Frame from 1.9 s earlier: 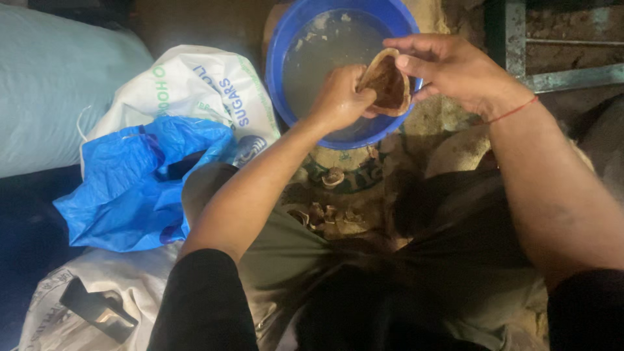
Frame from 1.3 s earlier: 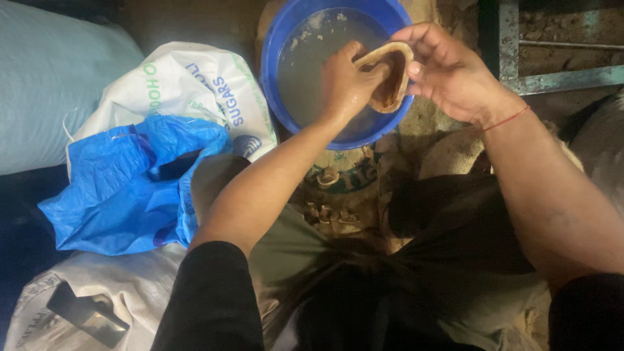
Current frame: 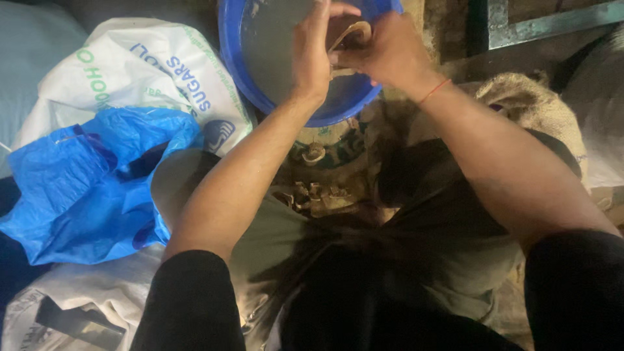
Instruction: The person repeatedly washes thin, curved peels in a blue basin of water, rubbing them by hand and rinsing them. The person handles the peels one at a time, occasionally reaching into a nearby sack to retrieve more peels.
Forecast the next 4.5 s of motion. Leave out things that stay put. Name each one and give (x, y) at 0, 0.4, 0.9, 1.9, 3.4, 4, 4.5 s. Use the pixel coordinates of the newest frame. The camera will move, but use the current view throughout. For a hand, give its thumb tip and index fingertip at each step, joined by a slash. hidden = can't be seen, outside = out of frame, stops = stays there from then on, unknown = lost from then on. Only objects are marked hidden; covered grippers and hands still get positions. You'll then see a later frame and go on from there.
curved brown peel: (350, 46) (338, 45) (340, 41) (344, 48) (337, 50) (328, 56) (326, 58)
left hand: (318, 4)/(354, 17) (300, 6)/(332, 14) (302, 2)/(335, 24) (326, 16)/(334, 26) (312, 13)/(338, 18) (303, 21)/(331, 22) (303, 26)/(329, 28)
right hand: (341, 56)/(361, 61) (349, 57)/(353, 57) (338, 56)/(350, 65) (348, 43)/(356, 26) (336, 39)/(357, 33) (329, 56)/(353, 26) (324, 56)/(361, 4)

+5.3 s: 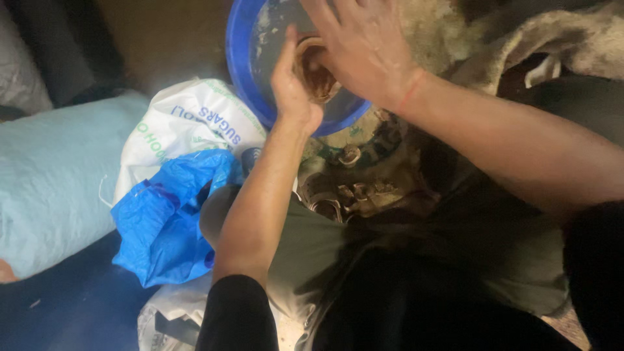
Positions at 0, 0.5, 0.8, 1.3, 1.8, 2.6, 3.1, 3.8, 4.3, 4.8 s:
curved brown peel: (316, 69) (323, 71) (319, 66) (312, 63) (320, 68) (318, 63) (320, 61) (309, 57) (314, 58) (312, 41)
left hand: (285, 36)/(316, 36) (296, 31)/(331, 39) (291, 26)/(329, 32) (282, 32)/(312, 32) (295, 31)/(325, 37) (292, 33)/(321, 30) (297, 38)/(314, 28) (281, 36)/(301, 21) (284, 28)/(303, 18) (264, 19)/(322, 23)
right hand: (321, 64)/outside (323, 72)/outside (323, 72)/outside (318, 74)/outside (322, 77)/outside (323, 86)/outside (323, 80)/outside (323, 67)/outside (328, 65)/outside (329, 45)/(326, 8)

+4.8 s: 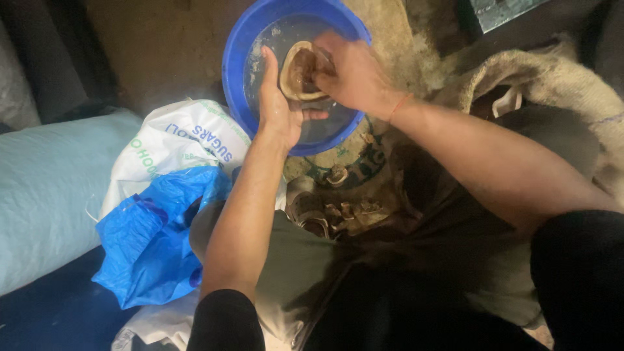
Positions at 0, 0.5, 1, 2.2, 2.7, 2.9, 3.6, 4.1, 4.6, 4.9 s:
curved brown peel: (304, 72) (306, 86) (308, 89) (307, 89) (310, 88) (310, 85) (305, 90) (322, 93) (322, 97) (325, 89)
left hand: (263, 52)/(313, 58) (278, 66)/(300, 60) (285, 71)/(306, 59) (271, 73)/(300, 61) (275, 69)/(302, 60) (282, 67)/(305, 58) (276, 72)/(300, 59) (301, 72)/(320, 78) (308, 87)/(319, 91) (300, 75)/(311, 83)
right hand: (319, 77)/(317, 46) (312, 74)/(327, 49) (312, 92)/(334, 78) (322, 103)/(338, 103) (315, 102)/(316, 108) (317, 97)/(320, 112) (309, 103)/(310, 104) (326, 107)/(329, 103) (314, 112)/(312, 104) (327, 123)/(315, 112)

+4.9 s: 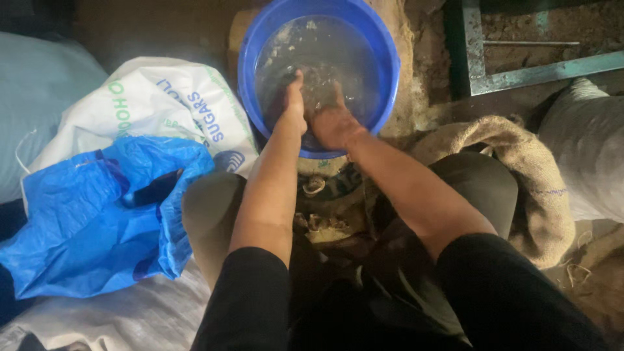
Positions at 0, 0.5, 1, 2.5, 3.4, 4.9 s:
curved brown peel: (318, 96) (313, 89) (318, 66) (309, 81) hidden hidden
left hand: (295, 75)/(300, 86) (294, 69)/(308, 72) (304, 49)/(319, 49) (320, 97)/(324, 75) (254, 69)/(256, 75) (327, 69)/(319, 50)
right hand: (316, 128)/(306, 114) (307, 118)/(302, 91) (314, 77)/(316, 64) (304, 79)/(296, 60) (440, 186)/(459, 152) (367, 61)/(361, 50)

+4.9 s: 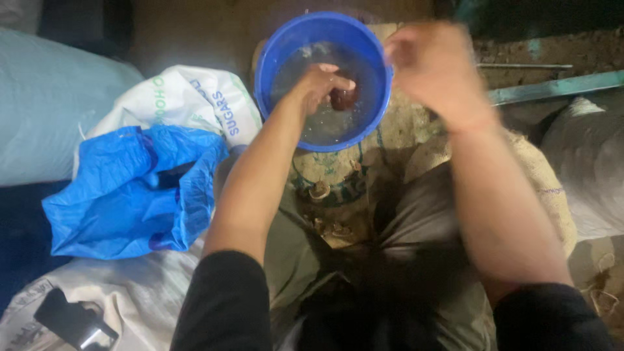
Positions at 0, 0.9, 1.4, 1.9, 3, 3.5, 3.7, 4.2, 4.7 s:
curved brown peel: (342, 95) (331, 82) (338, 82) (340, 82) (334, 81) (345, 84) (345, 87) (340, 89) (347, 82)
left hand: (352, 88)/(346, 73) (328, 73)/(321, 74) (327, 78)/(329, 71) (331, 85)/(336, 73) (322, 71)/(326, 75) (333, 81)/(328, 90) (336, 84)/(341, 78) (333, 87)/(330, 73) (332, 51)/(358, 69)
right hand: (396, 56)/(390, 47) (337, 80)/(336, 58) (348, 72)/(347, 60) (352, 74)/(350, 69) (338, 85)/(335, 63) (351, 74)/(356, 68) (352, 79)/(357, 76) (349, 83)/(346, 77) (349, 78)/(352, 73)

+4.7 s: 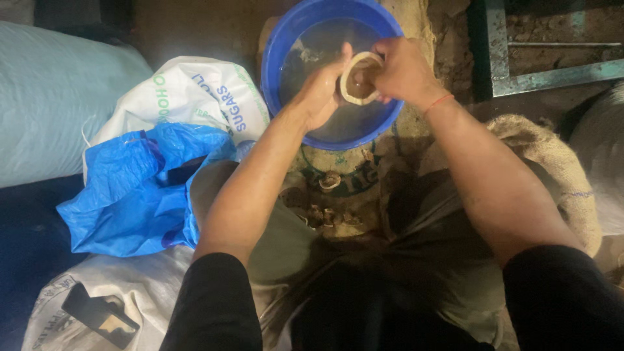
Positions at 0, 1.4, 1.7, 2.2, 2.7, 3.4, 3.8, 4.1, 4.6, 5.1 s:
curved brown peel: (362, 79) (364, 93) (347, 101) (390, 89) (454, 70) hidden hidden hidden hidden hidden
curved brown peel: hidden hidden hidden hidden hidden hidden (337, 60) (340, 39) (354, 9) (346, 23)
left hand: (344, 45)/(375, 63) (352, 90)/(353, 83) (343, 104)/(334, 98) (340, 125)/(338, 117) (335, 129)/(332, 121) (340, 109)/(339, 105) (351, 67)/(338, 40) (326, 60)/(342, 31) (319, 24)/(329, 1) (340, 21)/(337, 24)
right hand: (364, 74)/(367, 67) (363, 76)/(361, 72) (352, 95)/(353, 93) (360, 83)/(350, 64) (450, 60)/(448, 62) (523, 145)/(537, 118) (398, 62)/(390, 41) (358, 43)/(352, 32) (358, 1)/(375, 11) (355, 30)/(354, 34)

